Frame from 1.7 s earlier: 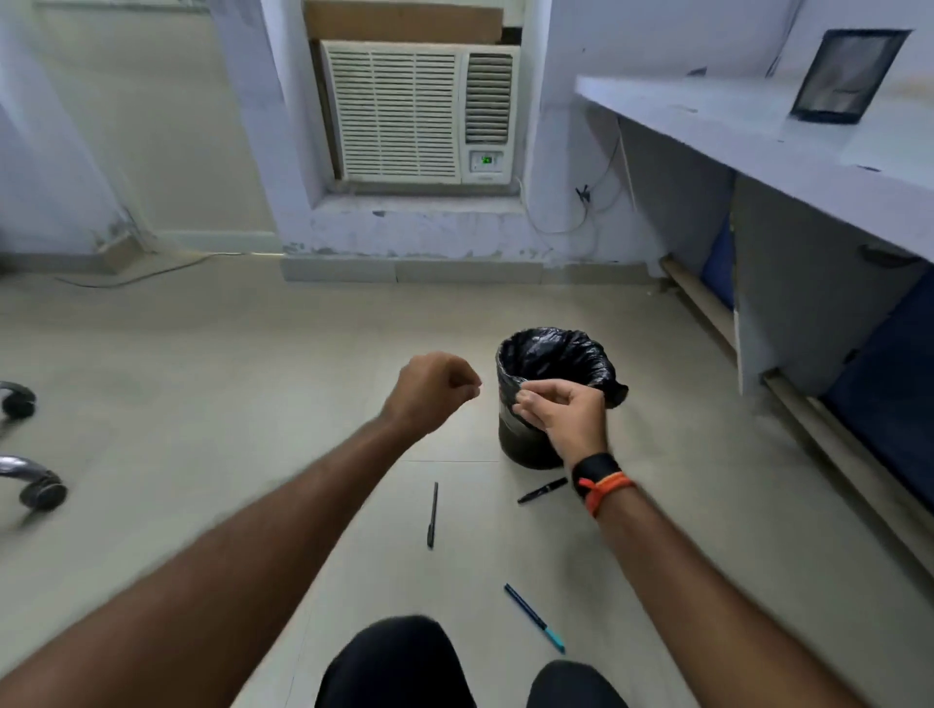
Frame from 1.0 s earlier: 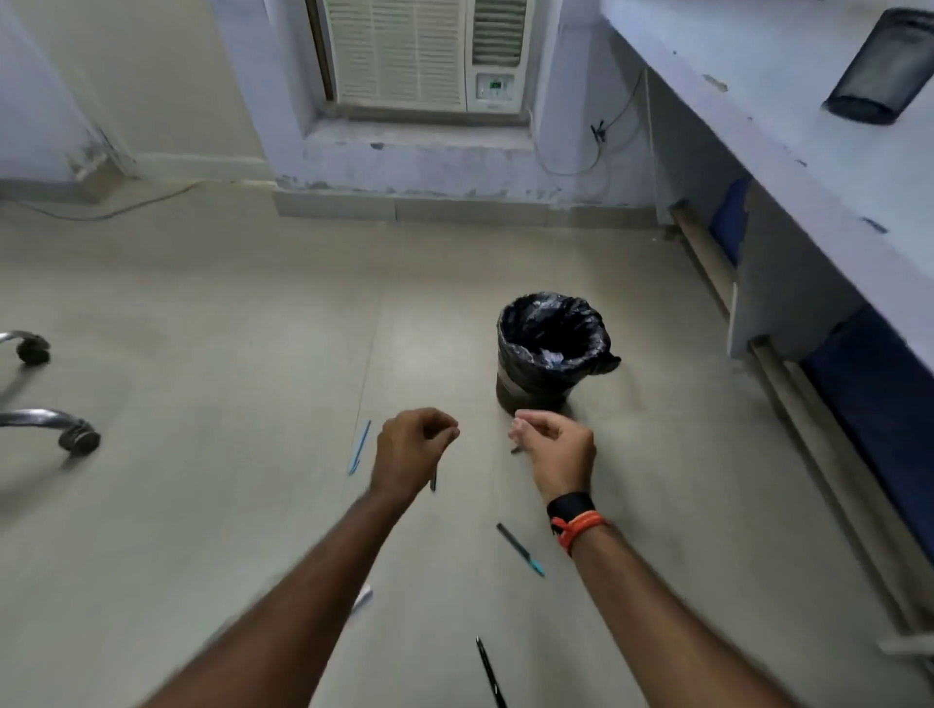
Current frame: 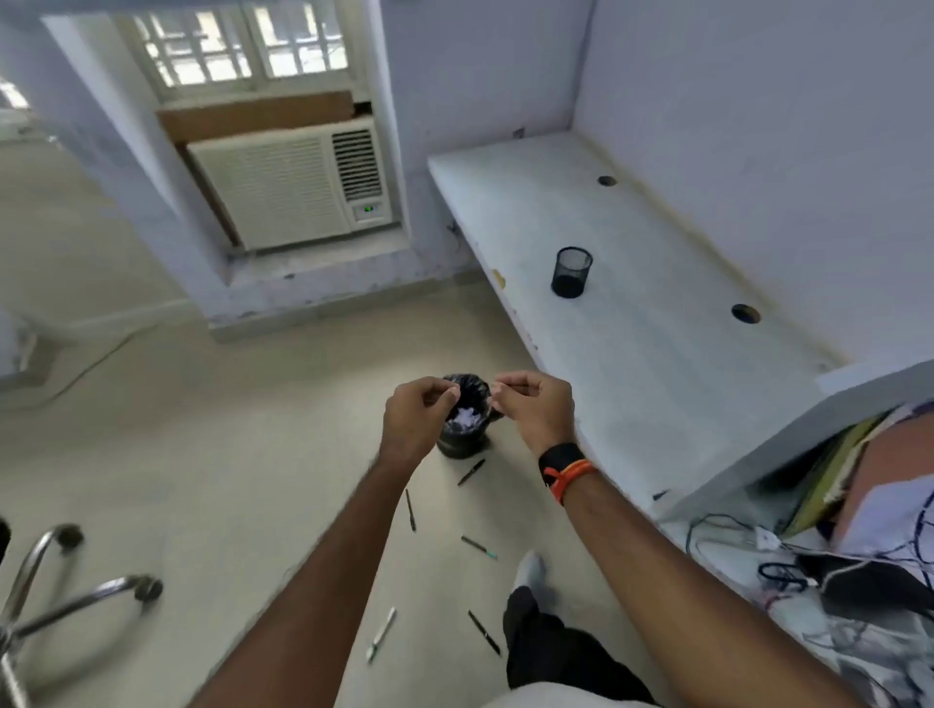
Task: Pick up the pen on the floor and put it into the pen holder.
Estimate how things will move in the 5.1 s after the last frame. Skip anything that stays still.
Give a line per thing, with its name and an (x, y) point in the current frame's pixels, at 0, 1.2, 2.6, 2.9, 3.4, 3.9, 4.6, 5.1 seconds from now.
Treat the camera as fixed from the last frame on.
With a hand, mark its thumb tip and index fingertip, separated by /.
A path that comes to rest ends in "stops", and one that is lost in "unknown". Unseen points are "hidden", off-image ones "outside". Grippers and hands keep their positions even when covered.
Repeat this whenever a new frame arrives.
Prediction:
black mesh pen holder: (571, 272) (567, 271) (409, 523) (415, 560) (418, 573) (409, 548) stops
left hand: (455, 392)/(460, 394) (490, 302)/(495, 303) (356, 553)/(360, 548) (355, 601)/(359, 595) (384, 601)/(379, 589) (392, 581)/(366, 559) (394, 583)/(364, 560) (392, 603)/(378, 601)
right hand: (496, 389)/(495, 383) (546, 270)/(579, 269) (388, 549)/(417, 503) (397, 587)/(423, 543) (410, 593)/(421, 558) (403, 566)/(412, 535) (479, 553)/(481, 547) (474, 557)/(477, 555)

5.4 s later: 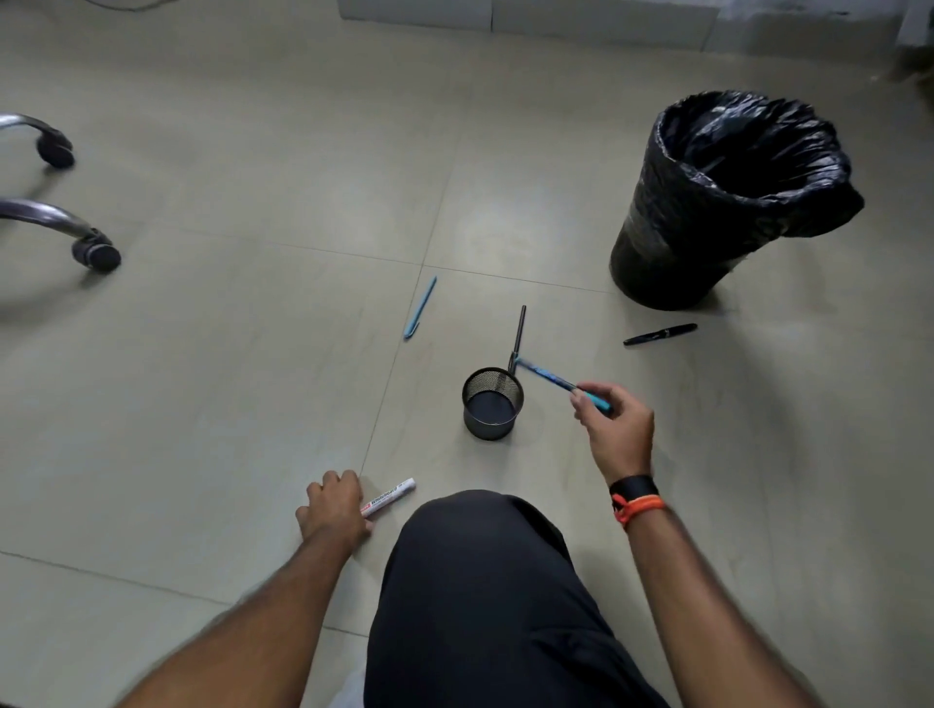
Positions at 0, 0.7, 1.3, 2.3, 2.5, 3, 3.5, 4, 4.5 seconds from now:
dark pen with teal end: (563, 384) (509, 400) (483, 379) stops
white marker with green cap: (382, 501) (423, 368) (480, 383) (478, 394) stops
black pen with silver trim: (660, 334) (660, 334) (660, 334) (660, 334) (660, 334) (660, 334) (663, 329) (575, 353) (505, 377)
left hand: (371, 517)/(357, 494) (406, 372)/(405, 362) (480, 379)/(479, 364) (442, 392)/(435, 378) (438, 397)/(434, 385) (438, 435)/(438, 381) (442, 448)/(442, 366) stops
right hand: (575, 397)/(575, 391) (516, 407)/(515, 392) (548, 567)/(567, 568) (523, 399)/(512, 392) (511, 404)/(503, 396) (600, 387)/(595, 382) (624, 338)/(640, 341) (558, 366)/(582, 342) (500, 385)/(505, 373)

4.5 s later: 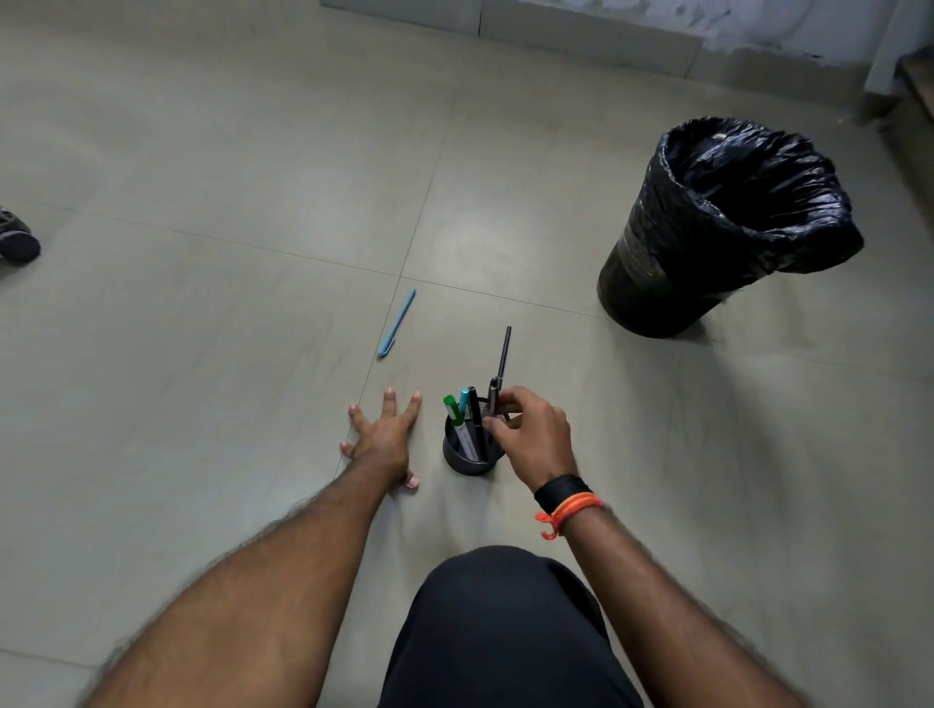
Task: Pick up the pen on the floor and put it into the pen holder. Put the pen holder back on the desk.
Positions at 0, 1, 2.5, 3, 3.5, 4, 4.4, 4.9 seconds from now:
black mesh pen holder: (471, 438) (471, 438) (471, 438) (471, 438) (471, 438) (493, 446) (584, 423) hidden
thin black pen: (504, 358) (532, 366) (503, 414) stops
light blue pen: (397, 324) (397, 324) (408, 249) (483, 417) (484, 428) stops
left hand: (418, 485)/(416, 393) (415, 484)/(414, 393) (373, 264)/(369, 257) (466, 404)/(476, 394) (389, 422)/(394, 416) (426, 457)/(421, 463) (461, 355)/(473, 357) unknown
right hand: (488, 419)/(493, 406) (537, 353)/(545, 330) (533, 469)/(548, 415) (531, 472)/(550, 417) (464, 498)/(519, 425) (463, 470)/(505, 425) (532, 441)/(619, 366) unknown

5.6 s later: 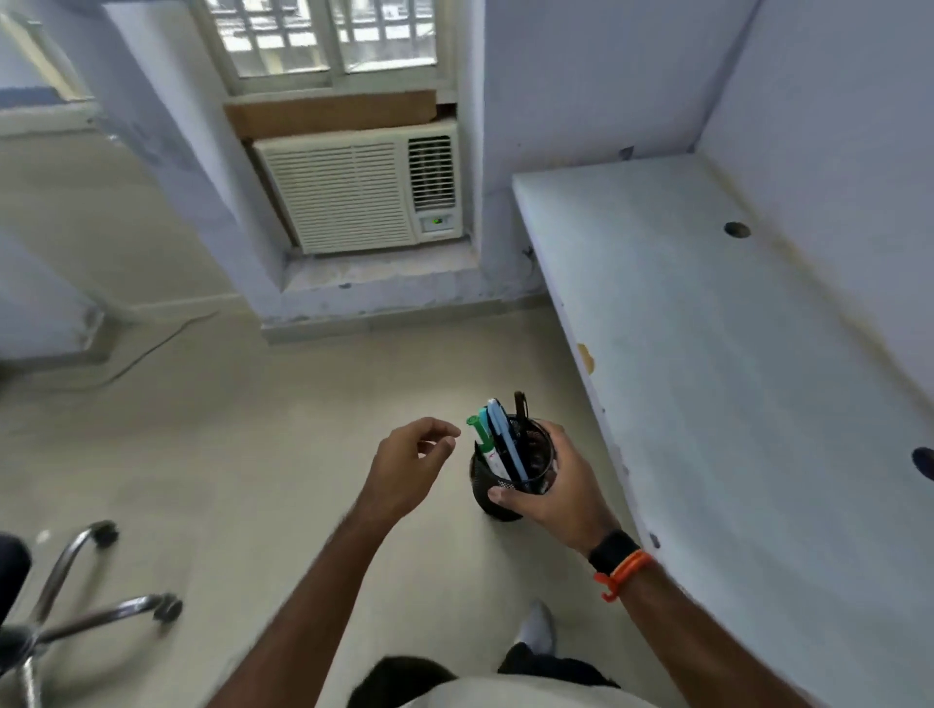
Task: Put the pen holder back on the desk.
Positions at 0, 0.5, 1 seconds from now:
black mesh pen holder: (512, 464) (611, 344) (685, 328)
left hand: (450, 438)/(460, 437) (539, 314)/(546, 315) (627, 298)/(631, 305)
right hand: (491, 493)/(517, 425) (592, 344)/(633, 318) (664, 317)/(707, 315)

